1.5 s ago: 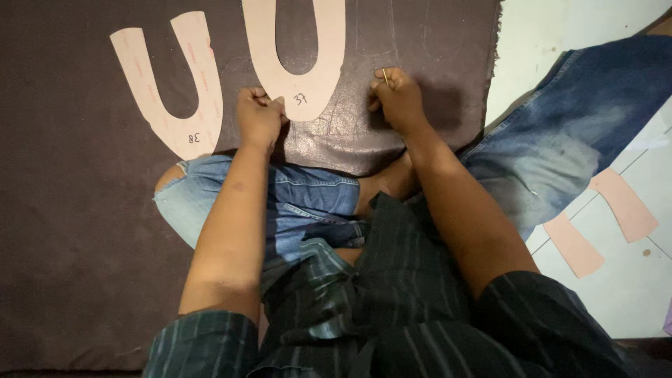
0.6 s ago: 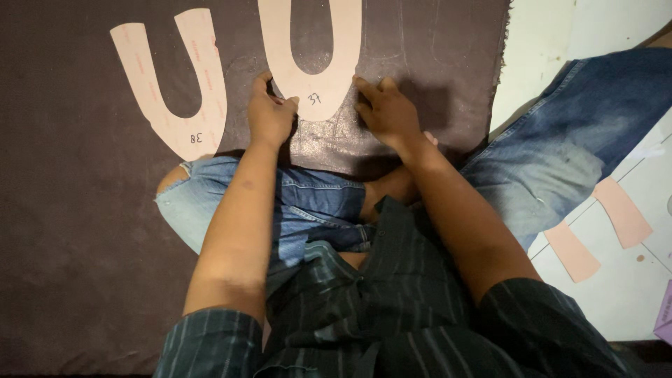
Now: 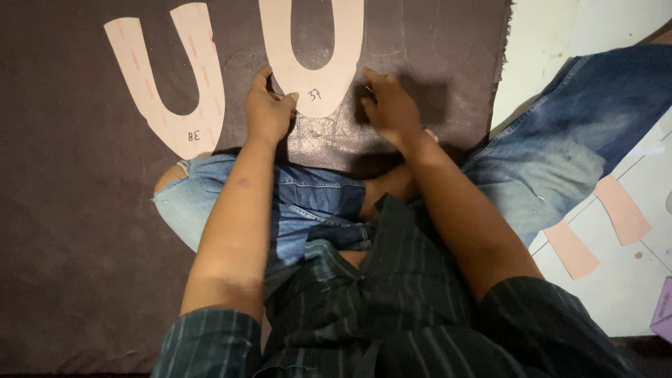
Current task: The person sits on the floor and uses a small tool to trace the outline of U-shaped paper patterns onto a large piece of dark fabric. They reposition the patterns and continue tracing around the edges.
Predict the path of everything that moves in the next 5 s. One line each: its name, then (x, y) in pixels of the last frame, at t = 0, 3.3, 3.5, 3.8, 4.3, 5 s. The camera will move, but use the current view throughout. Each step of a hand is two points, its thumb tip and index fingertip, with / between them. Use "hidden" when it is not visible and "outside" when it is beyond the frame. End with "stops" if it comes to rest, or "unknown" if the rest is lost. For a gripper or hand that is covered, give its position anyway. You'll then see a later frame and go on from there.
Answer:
U-shaped paper pattern marked 37: (314, 82) (343, 66) (335, 67) (332, 68) stops
small thin metal tracing tool: hidden (386, 73) (396, 51) (392, 48) (383, 50) (383, 52)
right hand: (363, 101)/(366, 68) (378, 78)/(381, 43) (385, 58)/(386, 30) (383, 56)/(380, 29) (375, 56)/(372, 32) (372, 59)/(373, 29)

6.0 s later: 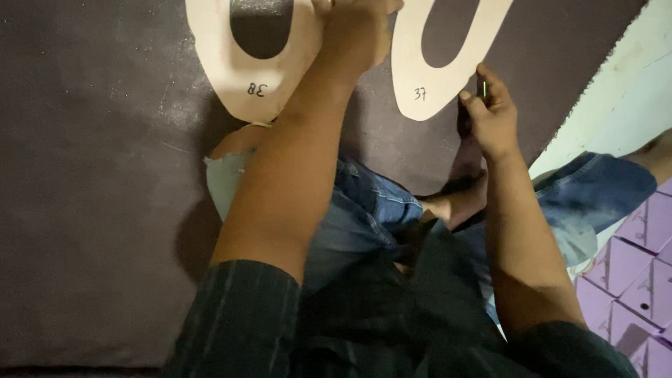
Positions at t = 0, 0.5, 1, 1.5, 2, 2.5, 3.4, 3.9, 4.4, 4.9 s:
U-shaped paper pattern marked 37: (430, 80) (432, 81) (423, 81) (411, 81) (408, 80) (408, 79) (414, 85) (442, 87) (439, 98) (423, 90)
small thin metal tracing tool: (485, 90) (486, 92) (477, 95) (463, 96) (465, 95) (457, 97) (461, 102) (481, 89) (426, 47) (483, 97)
left hand: (378, 24)/(398, 2) (388, 14)/outside (375, 9)/outside (381, 78)/(375, 9) (382, 108)/(375, 14) (381, 107)/(370, 11) (393, 71)/(391, 24) (416, 83)/(415, 41) (420, 105)/(407, 62) (394, 44)/outside
right hand: (465, 94)/(478, 67) (464, 96)/(480, 68) (461, 101)/(479, 74) (447, 105)/(466, 78) (448, 108)/(458, 80) (446, 111)/(460, 78) (452, 116)/(464, 83) (474, 90)/(476, 87) (439, 35)/(433, 42) (454, 107)/(487, 76)

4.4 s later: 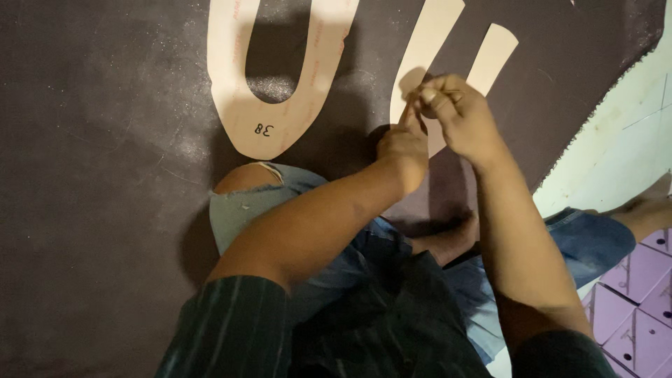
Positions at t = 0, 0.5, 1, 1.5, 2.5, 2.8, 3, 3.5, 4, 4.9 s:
U-shaped paper pattern marked 37: (434, 136) (418, 130) (413, 129) (414, 129) (422, 126) (422, 127) (421, 128) (419, 129) (417, 128) (411, 130)
small thin metal tracing tool: (422, 96) (473, 140) (461, 132) (461, 135) (476, 132) (474, 134) (473, 134) (472, 135) (473, 135) (461, 134)
left hand: (415, 141)/(406, 101) (394, 87)/(396, 37) (383, 81)/(396, 47) (381, 84)/(397, 48) unknown
right hand: (434, 87)/(429, 92) (447, 146)/(477, 121) (441, 150)/(464, 123) (441, 150)/(465, 122) (450, 141)/(469, 117) (452, 145)/(470, 119) (452, 145)/(470, 120) (450, 149)/(468, 123) (450, 148)/(468, 118) (443, 149)/(462, 120)

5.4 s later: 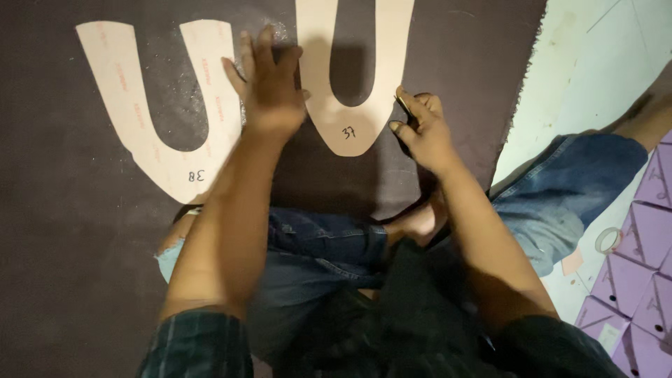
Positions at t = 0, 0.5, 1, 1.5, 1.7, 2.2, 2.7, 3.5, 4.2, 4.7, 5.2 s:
U-shaped paper pattern marked 37: (350, 120) (366, 116) (371, 125) (368, 114) (365, 113) (362, 112) (360, 112) (357, 110) (357, 110) (356, 113) (352, 114)
small thin metal tracing tool: (404, 106) (363, 50) (315, 80) (319, 63) outside outside outside outside outside (351, 17) outside
left hand: (308, 97)/(301, 56) (342, 130)/(325, 83) (345, 140)/(338, 110) (346, 138)/(340, 98) (337, 142)/(338, 96) (351, 146)/(333, 92) (345, 144)/(330, 90) (342, 143)/(327, 85) (332, 139)/(326, 85) (332, 128)/(331, 87) (324, 92)/(318, 46)
right hand: (394, 128)/(401, 91) (369, 63)/(367, 60) (315, 78)/(315, 76) (326, 50)/(324, 48) (318, 8)/(315, 7) outside outside outside outside (364, 15)/(356, 14) outside

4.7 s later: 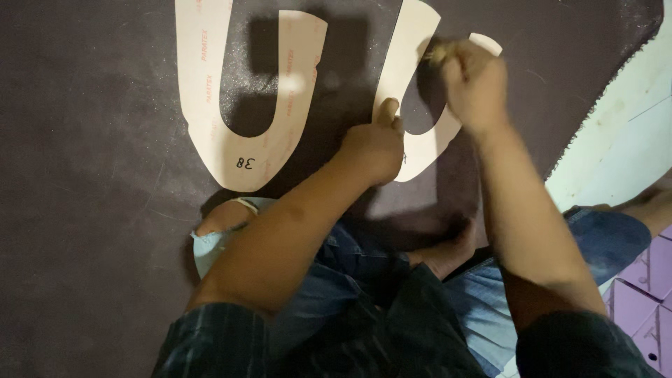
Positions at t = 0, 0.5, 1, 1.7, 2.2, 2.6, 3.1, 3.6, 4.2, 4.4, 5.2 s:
small thin metal tracing tool: (437, 55) (453, 31) (415, 100) (416, 130) (446, 130) (452, 132) (464, 104) (473, 75) (491, 36) (492, 36) (513, 54)
left hand: (387, 154)/(394, 114) (387, 117)/(398, 73) (382, 123)/(396, 74) (380, 124)/(395, 75) (383, 125)/(396, 75) (384, 128)/(395, 76) stops
right hand: (451, 58)/(443, 53) (470, 35)/(463, 34) (430, 108)/(422, 102) (432, 137)/(425, 132) (458, 136)/(456, 135) (464, 131)/(460, 130) (481, 102)/(472, 100) (486, 70)/(480, 68) (500, 36)/(493, 33) (502, 38)/(494, 36) (533, 52)/(524, 50)

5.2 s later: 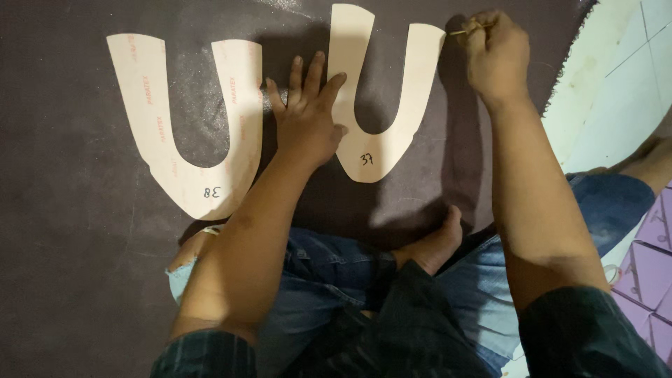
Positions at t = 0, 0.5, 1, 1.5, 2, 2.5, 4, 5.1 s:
U-shaped paper pattern marked 37: (370, 146) (368, 149) (366, 146) (369, 144) (371, 140) (372, 139) (352, 137) (354, 138)
small thin metal tracing tool: (460, 31) (469, 49) (446, 89) (446, 92) (443, 87) (443, 88) (421, 102) (420, 105)
left hand: (343, 134)/(342, 78) (342, 132)/(343, 79) (328, 138)/(326, 71) (329, 135)/(325, 69) (328, 132)/(326, 68) (329, 127)/(328, 65) (322, 150)/(305, 96) (321, 151)/(309, 99)
right hand: (478, 25)/(470, 26) (490, 44)/(482, 54) (431, 89)/(432, 76) (424, 91)/(434, 72) (416, 90)/(432, 66) (416, 89)/(433, 64) (397, 116)/(416, 81) (399, 115)/(419, 79)

